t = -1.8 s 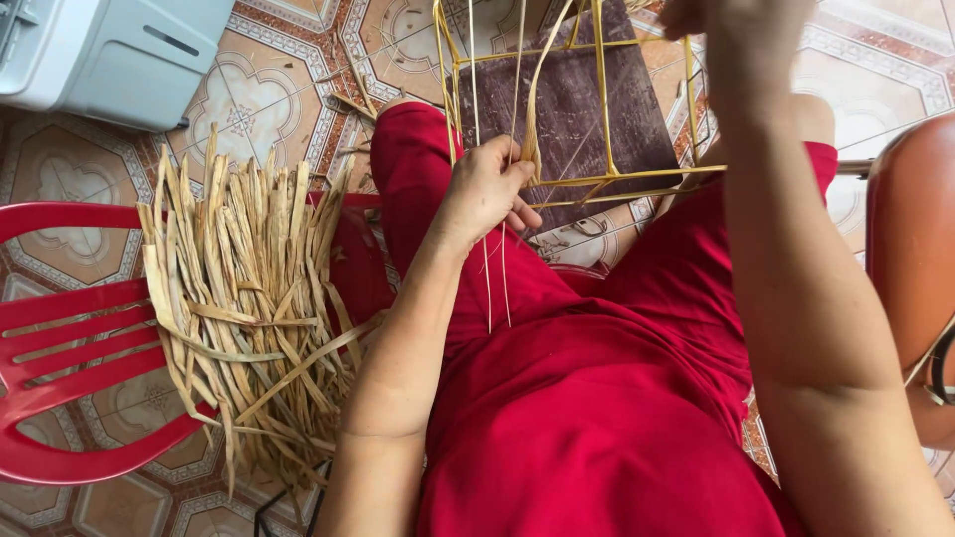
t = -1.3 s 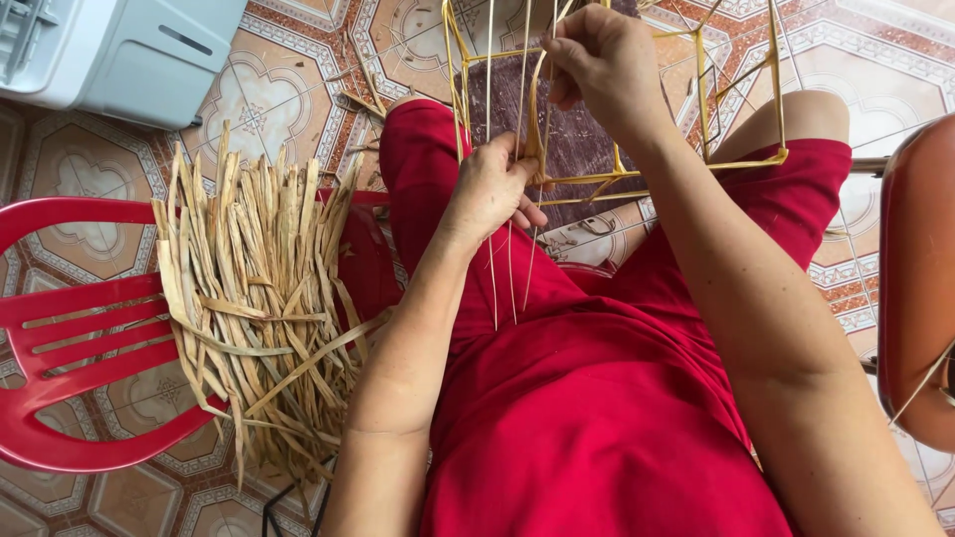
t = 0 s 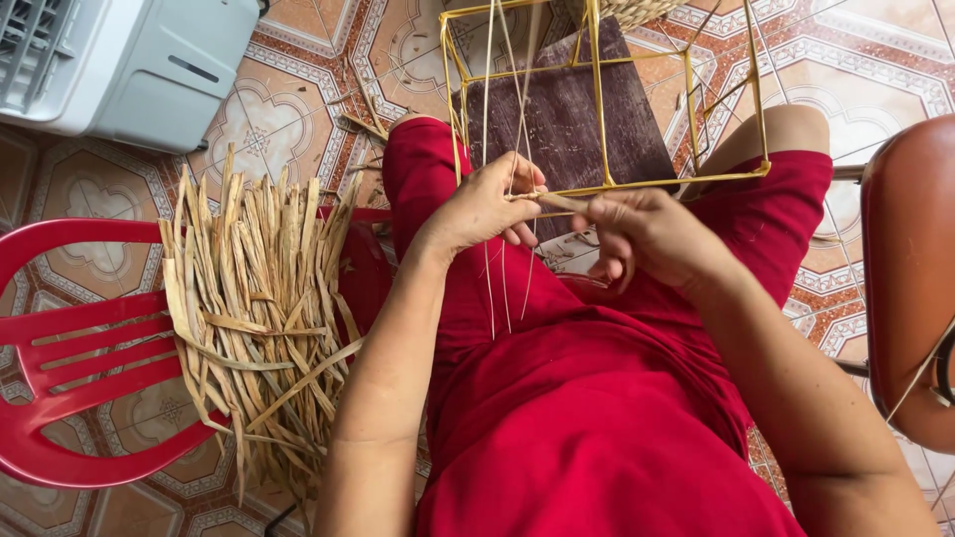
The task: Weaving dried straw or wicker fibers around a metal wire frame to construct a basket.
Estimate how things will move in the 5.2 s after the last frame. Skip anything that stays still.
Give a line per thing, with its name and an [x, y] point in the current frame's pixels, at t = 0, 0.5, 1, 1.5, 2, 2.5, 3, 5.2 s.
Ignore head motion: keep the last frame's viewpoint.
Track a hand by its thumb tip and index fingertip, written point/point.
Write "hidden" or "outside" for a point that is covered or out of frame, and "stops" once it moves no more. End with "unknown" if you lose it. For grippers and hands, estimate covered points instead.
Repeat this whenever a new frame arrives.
flat dried straw strip: [570, 204] [569, 127] [580, 218] [582, 94] [567, 98] [562, 101] [564, 100] [556, 95]
thin pale reed stick: [533, 164] [533, 149] [544, 153] [545, 147] [532, 128] [529, 136] stops
thin pale reed stick: hidden hidden hidden hidden outside outside outside [657, 87]
left hand: [535, 191]/[538, 183] [541, 176]/[536, 181] [524, 174]/[530, 164] [568, 186]/[563, 187] [563, 176]/[559, 190] [561, 179]/[557, 190] [562, 178]/[559, 189] [551, 167]/[553, 174]
right hand: [595, 202]/[580, 229] [559, 227]/[556, 189] [606, 227]/[595, 245] [678, 64]/[639, 66] outside outside outside outside/[726, 9]

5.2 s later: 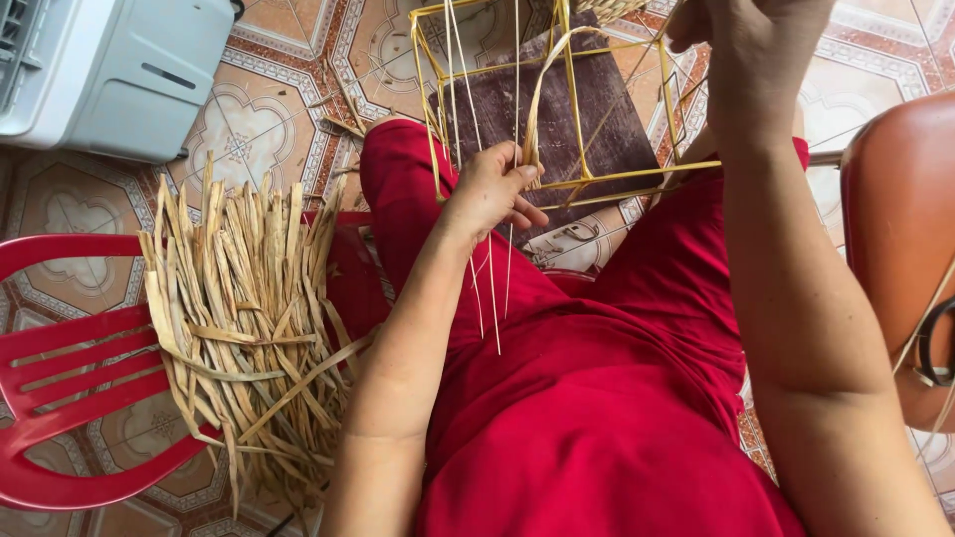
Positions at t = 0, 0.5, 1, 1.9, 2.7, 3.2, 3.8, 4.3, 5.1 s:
flat dried straw strip: [536, 92] [531, 95] [532, 90] [539, 98] [541, 198] [627, 187] [558, 203] [624, 197] [577, 94]
thin pale reed stick: [516, 134] [517, 131] [515, 130] [512, 120] [519, 126] [523, 120] [498, 133] [493, 128] [526, 115]
thin pale reed stick: [634, 82] [617, 92] [602, 101] [540, 136] [543, 143] [538, 144] [552, 135] [546, 137] [548, 121]
left hand: [534, 166]/[537, 172] [530, 163]/[536, 171] [526, 164]/[531, 171] [530, 165]/[523, 160] [538, 167]/[545, 185] [549, 183]/[545, 172] [555, 177]/[551, 199] [537, 170]/[535, 147] [557, 172]/[555, 186]

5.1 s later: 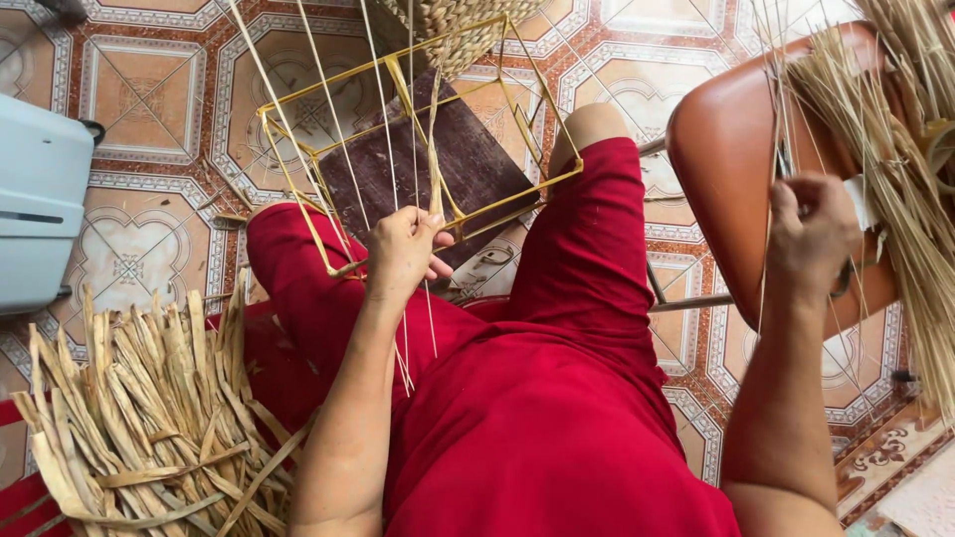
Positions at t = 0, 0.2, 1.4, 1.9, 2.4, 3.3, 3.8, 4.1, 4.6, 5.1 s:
flat dried straw strip: [433, 142] [437, 144] [436, 145] [434, 146] [429, 151] [419, 154] [421, 159] [425, 164] [422, 148] [425, 144]
thin pale reed stick: [392, 172] [397, 171] [395, 171] [392, 174] [379, 188] [378, 189] [376, 185] [381, 185] [381, 177] [377, 178]
thin pale reed stick: hidden [823, 152] [822, 132] [881, 82] [715, 121] [428, 189] stops
left hand: [438, 215]/[442, 227] [440, 214]/[444, 226] [439, 216]/[442, 228] [437, 215]/[441, 225] [434, 211]/[437, 215] [426, 208]/[430, 211] [427, 211]/[424, 207] [428, 213]/[441, 215] [430, 210]/[444, 223] [428, 214]/[425, 210]
right hand: [774, 188]/[780, 187] [787, 223]/[807, 227] [843, 179]/[845, 175] [906, 133]/[900, 132] [751, 55]/[734, 59] [431, 192]/[435, 182] [465, 249]/[462, 240] [459, 266]/[450, 224] [437, 248]/[427, 213] [442, 247]/[434, 218]

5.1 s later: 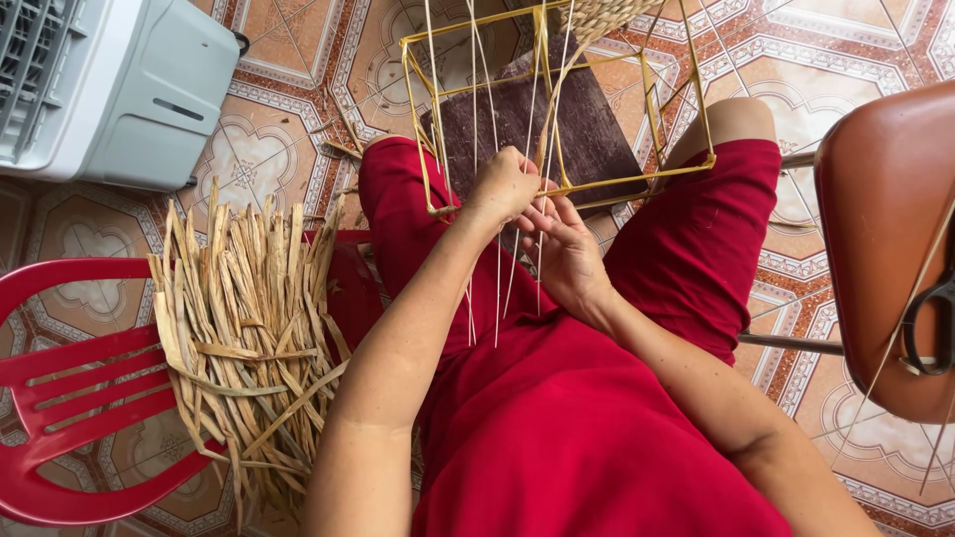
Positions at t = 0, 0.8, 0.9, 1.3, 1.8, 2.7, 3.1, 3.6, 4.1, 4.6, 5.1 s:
flat dried straw strip: [552, 107] [553, 205] [555, 206] [555, 210] [566, 205] [558, 120] [554, 126] [577, 206] [590, 163] [561, 211] [621, 213]
thin pale reed stick: [495, 131] [498, 135] [500, 133] [497, 138] [502, 132] [479, 132] [480, 136] [476, 138] [475, 131] stops
thin pale reed stick: [548, 157] [545, 157] [545, 155] [545, 155] [547, 149] [533, 136] [536, 141] [524, 137] [532, 130] [532, 133] [546, 132]
left hand: [535, 179]/[532, 174] [542, 181]/[548, 187] [544, 182]/[547, 187] [541, 177]/[546, 185] [541, 174]/[547, 169] [562, 190]/[552, 169] [553, 178]/[554, 179] [555, 183]/[555, 184] [558, 190]/[556, 170] [565, 187]/[558, 188] [552, 164]/[545, 154]
right hand: [543, 212]/[541, 183] [563, 218]/[574, 209] [568, 223]/[578, 213] [558, 226]/[566, 209] [585, 216]/[590, 210] [546, 111]/[549, 108] [586, 210]/[585, 196] [597, 213]/[592, 221] [574, 128]/[559, 148] [578, 224]/[570, 215] [614, 175]/[594, 187]

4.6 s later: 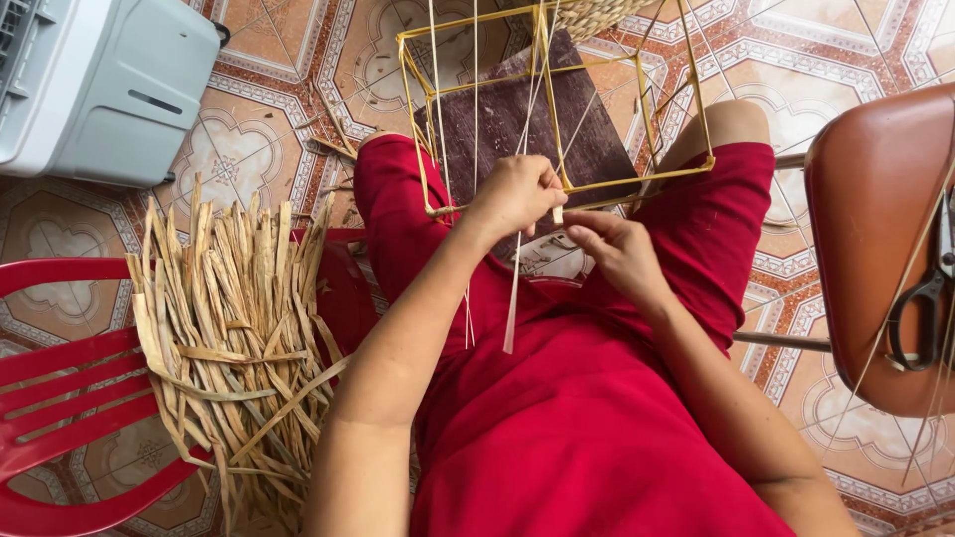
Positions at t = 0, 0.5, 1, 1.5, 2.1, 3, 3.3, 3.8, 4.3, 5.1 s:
flat dried straw strip: [558, 216] [619, 219] [600, 154] [576, 199] [601, 170] [600, 204] [590, 148] [576, 105] [573, 113] [573, 115]
thin pale reed stick: hidden hidden hidden hidden hidden hidden hidden outside [954, 185] outside
left hand: [562, 193]/[554, 193] [549, 169]/[542, 158] [571, 180]/[565, 178] [563, 200]/[569, 185] [578, 177]/[564, 175] [572, 203]/[586, 186] [591, 181]/[583, 184] [584, 181]/[576, 195] [581, 184]/[575, 194] [574, 181]/[570, 186]
right hand: [575, 229]/[566, 220] [612, 181]/[592, 192] [626, 202]/[611, 199] [579, 212]/[579, 207] [615, 200]/[602, 200] [609, 214]/[599, 224] [713, 154]/[681, 152] [897, 293]/[923, 298] [934, 269]/[936, 267] outside

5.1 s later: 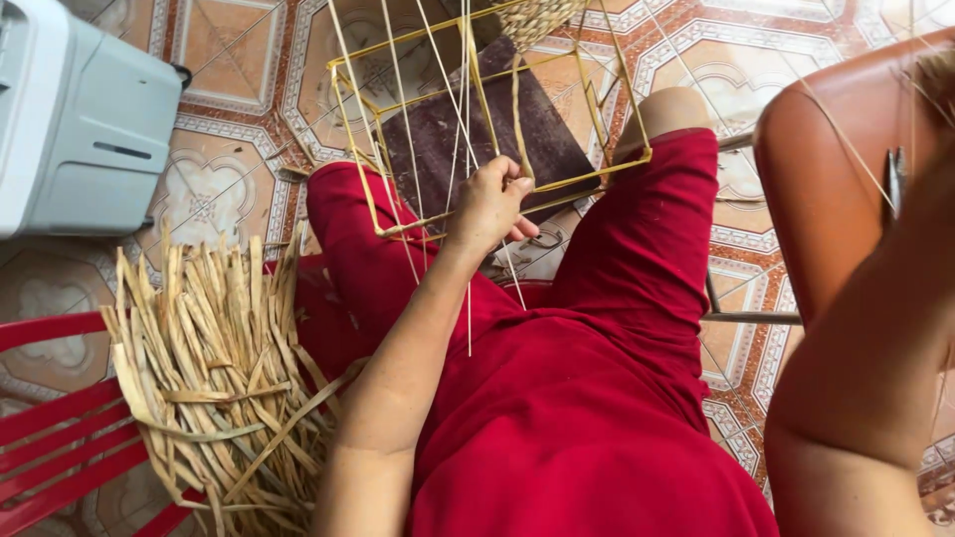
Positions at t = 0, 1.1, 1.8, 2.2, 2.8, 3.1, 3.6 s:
flat dried straw strip: [516, 116] [498, 159] [558, 202] [579, 180] [569, 191] [564, 166] [556, 154]
thin pale reed stick: [910, 97] [534, 138] [524, 146] [518, 144] [521, 145] [515, 145] [529, 138]
left hand: [526, 180]/[524, 185] [526, 180]/[508, 129] [528, 180]/[538, 182] [544, 181]/[535, 184] [532, 166]/[535, 173] [527, 160]/[518, 165] [553, 176]/[552, 184]
right hand: [930, 59]/[938, 45] [573, 191]/[564, 199] [570, 205]/[569, 214] [620, 156]/[595, 175] [584, 190]/[584, 203] [588, 150]/[572, 162] [643, 138]/[618, 132]

